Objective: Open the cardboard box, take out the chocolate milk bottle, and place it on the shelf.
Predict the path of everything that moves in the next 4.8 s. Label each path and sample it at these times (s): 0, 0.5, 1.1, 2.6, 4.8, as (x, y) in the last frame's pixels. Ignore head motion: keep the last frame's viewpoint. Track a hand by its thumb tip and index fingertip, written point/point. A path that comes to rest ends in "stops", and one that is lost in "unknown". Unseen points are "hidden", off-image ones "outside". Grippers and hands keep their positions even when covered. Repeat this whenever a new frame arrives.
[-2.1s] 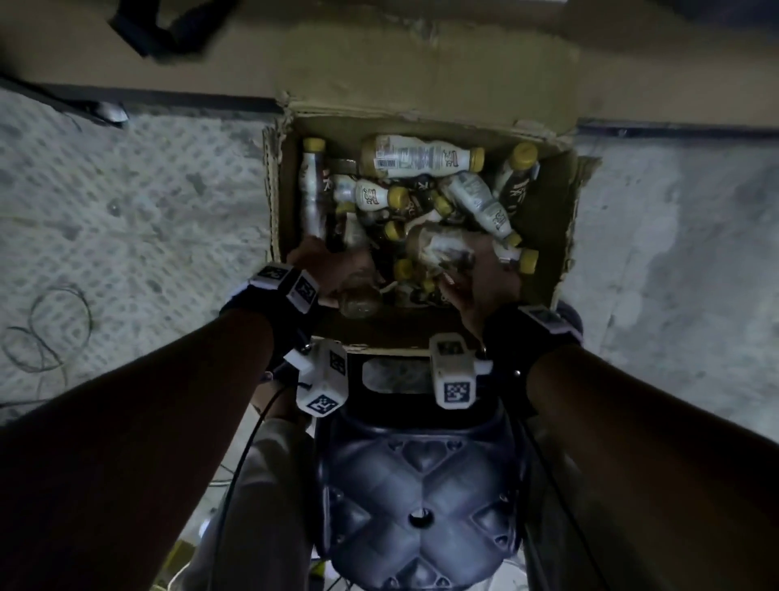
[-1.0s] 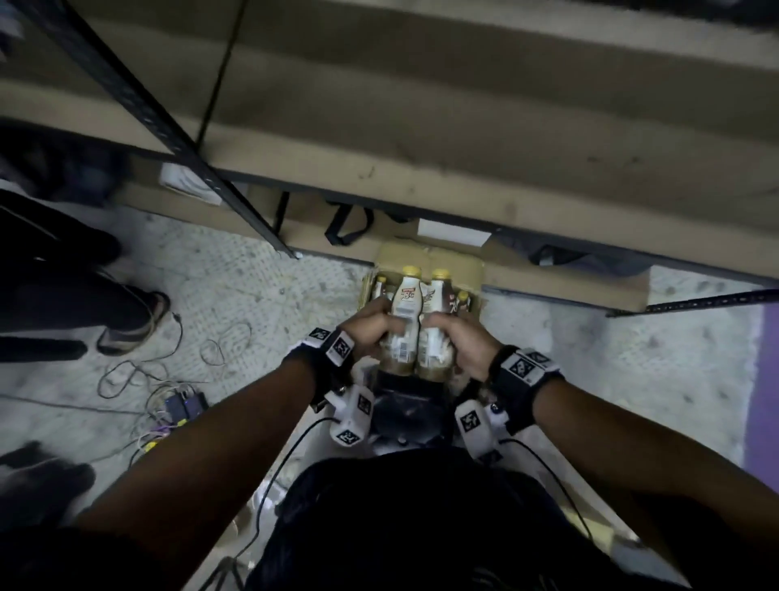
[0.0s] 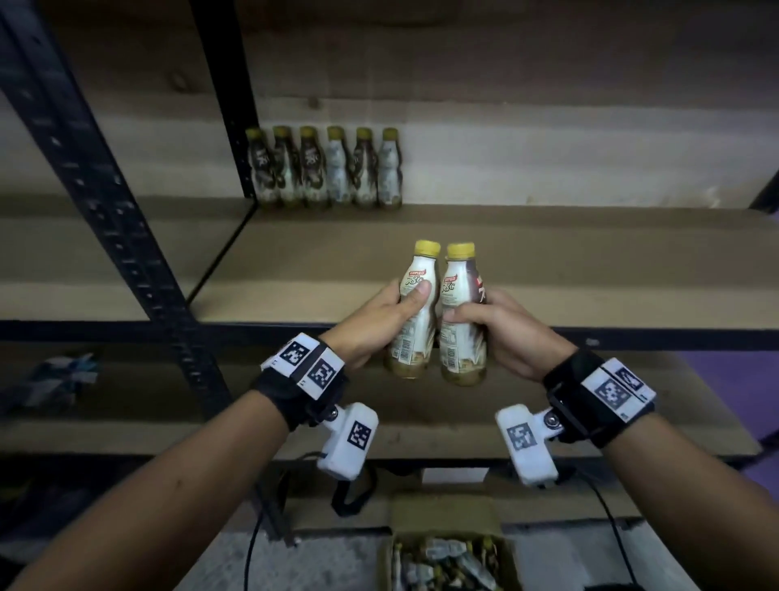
yellow-capped chocolate milk bottle: (415, 311) (390, 206) (422, 151) (419, 168) (419, 168)
yellow-capped chocolate milk bottle: (463, 313) (432, 208) (451, 150) (452, 164) hidden
left hand: (429, 282)/(433, 279) (416, 189)/(399, 185) (433, 138)/(416, 148) (427, 157)/(415, 158) outside
right hand: (446, 319)/(433, 302) (412, 213)/(413, 197) (438, 161)/(444, 150) (456, 166)/(460, 162) outside

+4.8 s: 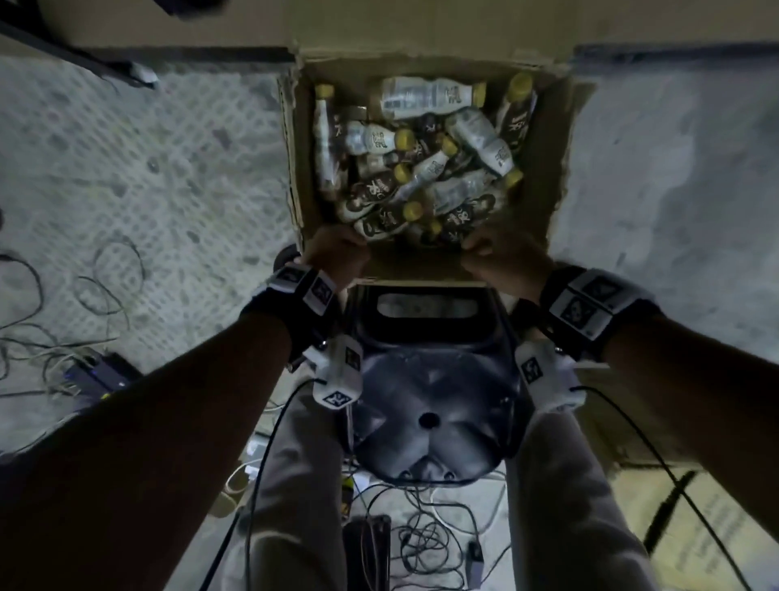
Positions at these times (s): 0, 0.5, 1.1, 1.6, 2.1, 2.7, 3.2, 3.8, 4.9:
yellow-capped chocolate milk bottle: (387, 221) (383, 232) (380, 245) (374, 235) hidden hidden hidden hidden hidden
yellow-capped white-label bottle: (463, 190) (460, 199) (457, 208) (534, 244) hidden hidden hidden hidden hidden

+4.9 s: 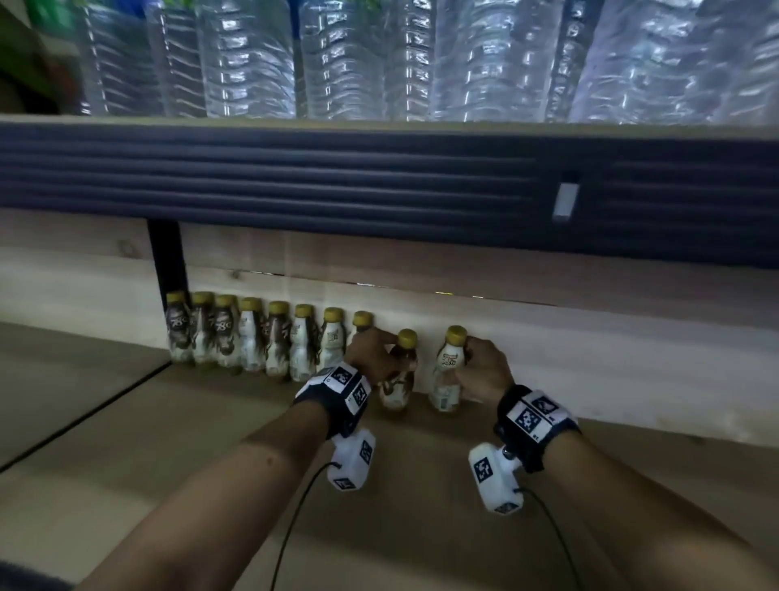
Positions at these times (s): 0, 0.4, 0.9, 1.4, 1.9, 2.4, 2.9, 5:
yellow-capped chocolate milk bottle: (399, 370) (391, 356) (389, 356) (386, 348) stops
yellow-capped white-label bottle: (449, 369) (435, 362) (418, 359) (410, 363) stops
left hand: (415, 361)/(405, 353) (407, 341)/(390, 348) (400, 344)/(382, 343) (371, 371)/(365, 373) (271, 486)/(281, 466) outside outside outside
right hand: (439, 378)/(444, 356) (427, 367)/(431, 347) (412, 361)/(428, 335) (424, 400)/(436, 391) (354, 481)/(370, 462) outside outside outside

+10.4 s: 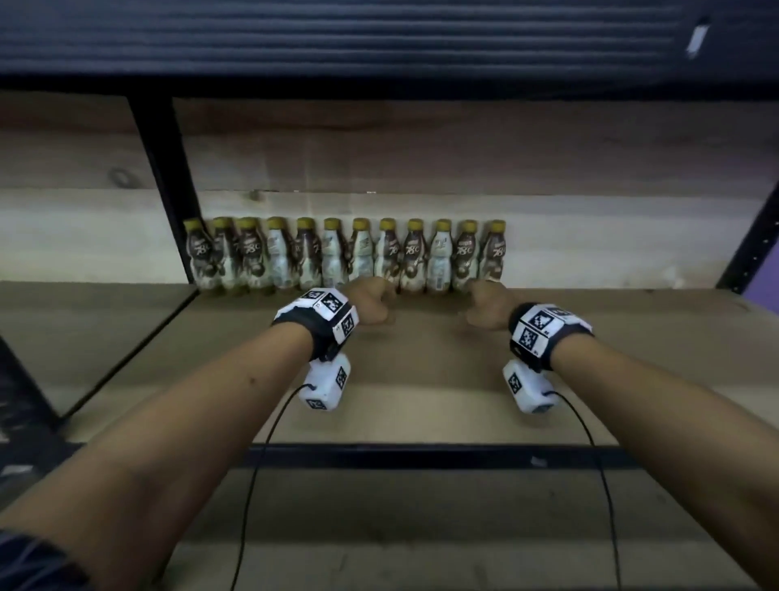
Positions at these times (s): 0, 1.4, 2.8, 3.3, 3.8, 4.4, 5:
left hand: (396, 315)/(391, 290) outside unknown
right hand: (461, 312)/(467, 296) outside unknown

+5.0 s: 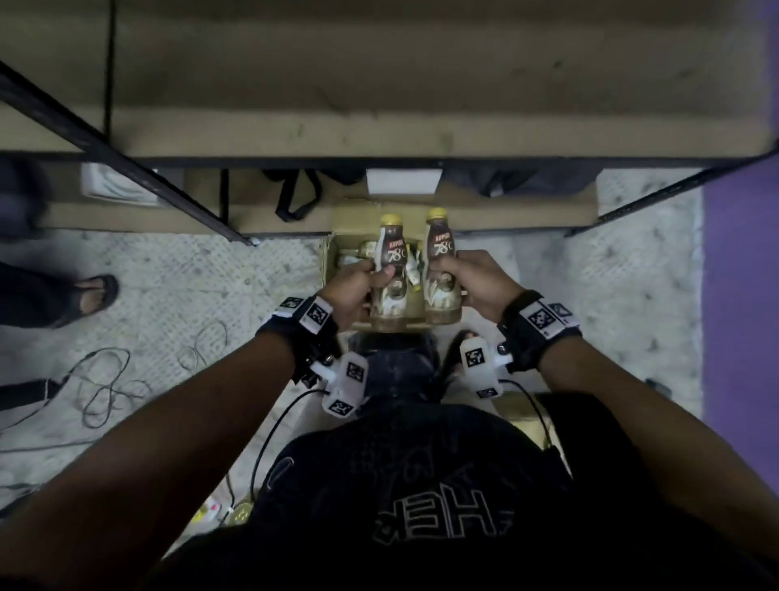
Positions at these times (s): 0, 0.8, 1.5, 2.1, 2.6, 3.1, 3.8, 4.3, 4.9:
yellow-capped chocolate milk bottle: (389, 273) outside hidden hidden outside outside outside outside outside
yellow-capped chocolate milk bottle: (441, 266) outside hidden hidden outside outside outside outside outside
left hand: (395, 271)/(401, 271) outside unknown
right hand: (429, 264)/(426, 265) outside unknown

